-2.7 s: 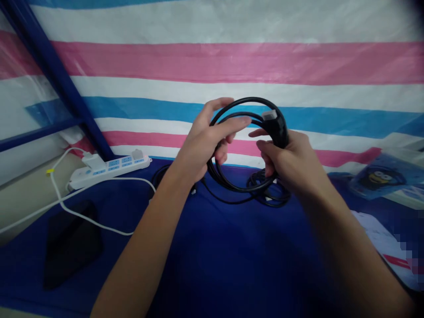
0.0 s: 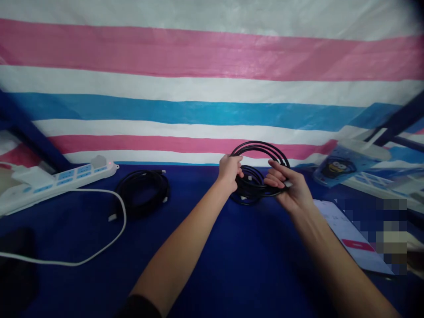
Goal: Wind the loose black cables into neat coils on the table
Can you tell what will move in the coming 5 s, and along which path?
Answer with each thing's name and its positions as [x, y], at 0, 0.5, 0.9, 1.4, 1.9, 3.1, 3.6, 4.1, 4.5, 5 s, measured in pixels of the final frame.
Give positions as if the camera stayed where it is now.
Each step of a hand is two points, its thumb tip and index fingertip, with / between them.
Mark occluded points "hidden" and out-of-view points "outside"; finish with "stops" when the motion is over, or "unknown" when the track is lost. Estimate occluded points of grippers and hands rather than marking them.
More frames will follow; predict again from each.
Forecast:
black HDMI cable: [260, 167] [252, 177] [246, 184] [251, 188] [247, 189] [246, 194] stops
black HDMI cable: [142, 191] [142, 191] [142, 191] [142, 191] [142, 191] [133, 174] [147, 155] [183, 107] [187, 136] [166, 178]
left hand: [243, 152]/[240, 154] [241, 170]/[236, 165] [238, 174]/[236, 170] [243, 187]/[241, 179] [233, 188]/[229, 177] [141, 192]/[138, 182] unknown

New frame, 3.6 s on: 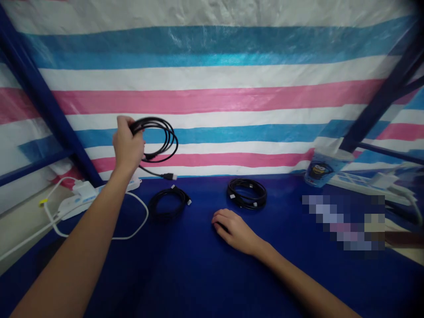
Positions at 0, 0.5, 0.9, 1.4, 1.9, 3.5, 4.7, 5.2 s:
black HDMI cable: [172, 166] [201, 135] [201, 150] [193, 173] [225, 148] [223, 140] [221, 159] [213, 187]
right hand: [211, 228]/[211, 220] [199, 166]/[208, 138] [219, 148]/[218, 145] [218, 146]/[213, 142] [278, 109]/[269, 108] [230, 135]/[210, 140] [240, 126]/[236, 142] [215, 187]/[215, 199]

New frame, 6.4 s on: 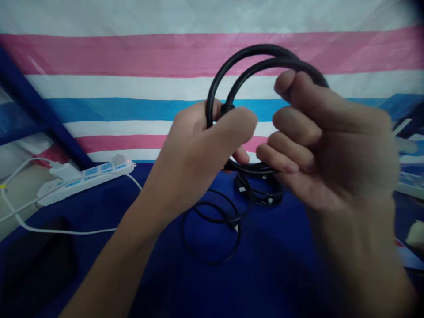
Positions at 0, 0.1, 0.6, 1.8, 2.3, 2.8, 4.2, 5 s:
black HDMI cable: [258, 110] [256, 132] [232, 173] [258, 178] [236, 121] [203, 104] [212, 176] [225, 156]
left hand: [246, 127]/[230, 145] [227, 135]/[224, 125] [247, 108]/[236, 117] [258, 88]/[270, 114] [203, 88]/[215, 97] unknown
right hand: [291, 78]/[280, 82] [261, 106]/[251, 112] [254, 105]/[253, 149] [284, 84]/[269, 131] [257, 99]/[240, 121] [204, 134]/[211, 136] [212, 161]/[214, 162] [227, 142]/[225, 147]

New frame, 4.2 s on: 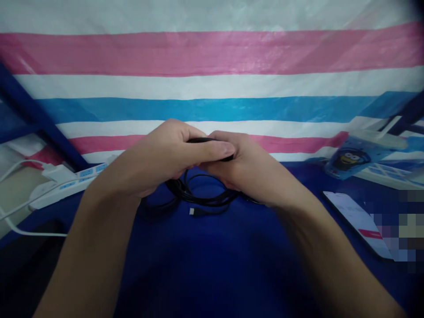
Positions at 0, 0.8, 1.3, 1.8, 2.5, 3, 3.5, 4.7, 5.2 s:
black HDMI cable: [204, 175] [217, 155] [216, 152] [210, 142] [218, 164] [211, 181] [209, 164] [202, 165] [208, 180]
left hand: [223, 145]/[205, 170] [207, 82]/[208, 128] [187, 104]/[189, 116] [169, 108]/[175, 117] [216, 108]/[205, 139] [214, 138]/[200, 154] [207, 114]/[193, 144] [227, 126]/[204, 153] [235, 153]/[228, 166]
right hand: [204, 160]/[206, 162] [218, 141]/[218, 146] [222, 122]/[225, 138] [237, 108]/[222, 121] [220, 121]/[214, 126] [195, 142]/[207, 161] [222, 115]/[220, 147] [218, 117]/[228, 153] [218, 130]/[235, 161]

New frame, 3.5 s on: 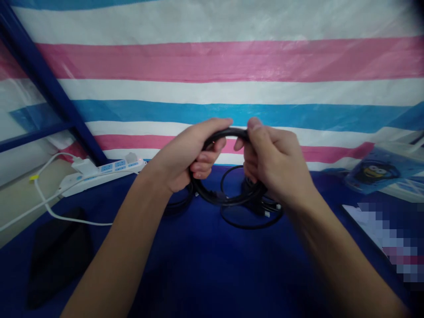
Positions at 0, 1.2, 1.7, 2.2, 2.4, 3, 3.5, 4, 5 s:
black HDMI cable: [229, 168] [225, 168] [228, 183] [241, 192] [232, 173] [218, 120] [228, 116] [250, 121] [246, 155]
left hand: [231, 121]/[217, 148] [255, 135]/[228, 158] [258, 159]/[248, 171] unknown
right hand: [247, 123]/[239, 152] [245, 126]/[248, 158] [243, 137]/[254, 166] [248, 144]/[277, 176] [263, 128]/[274, 154] [256, 116]/[234, 133] [252, 121]/[257, 115] [261, 114]/[251, 120] [279, 107]/[269, 157]

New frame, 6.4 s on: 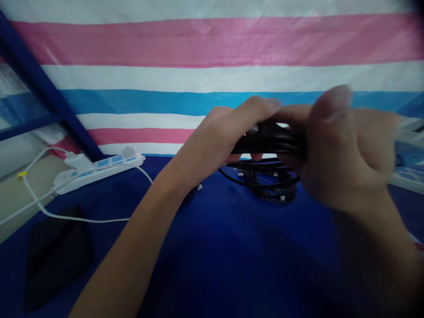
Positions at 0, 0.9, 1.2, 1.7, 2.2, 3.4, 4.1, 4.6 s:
black HDMI cable: [268, 146] [250, 172] [268, 168] [254, 144] [283, 104] [252, 141] [251, 168] [254, 129]
left hand: [275, 95]/[259, 154] [277, 113]/[265, 187] [319, 101]/[284, 162] [276, 81]/[247, 134] [231, 83]/[219, 105] [257, 79]/[234, 117] [289, 114]/[251, 148] [261, 83]/[231, 117]
right hand: [322, 88]/[268, 159] [274, 130]/[274, 163] [309, 117]/[276, 117] unknown

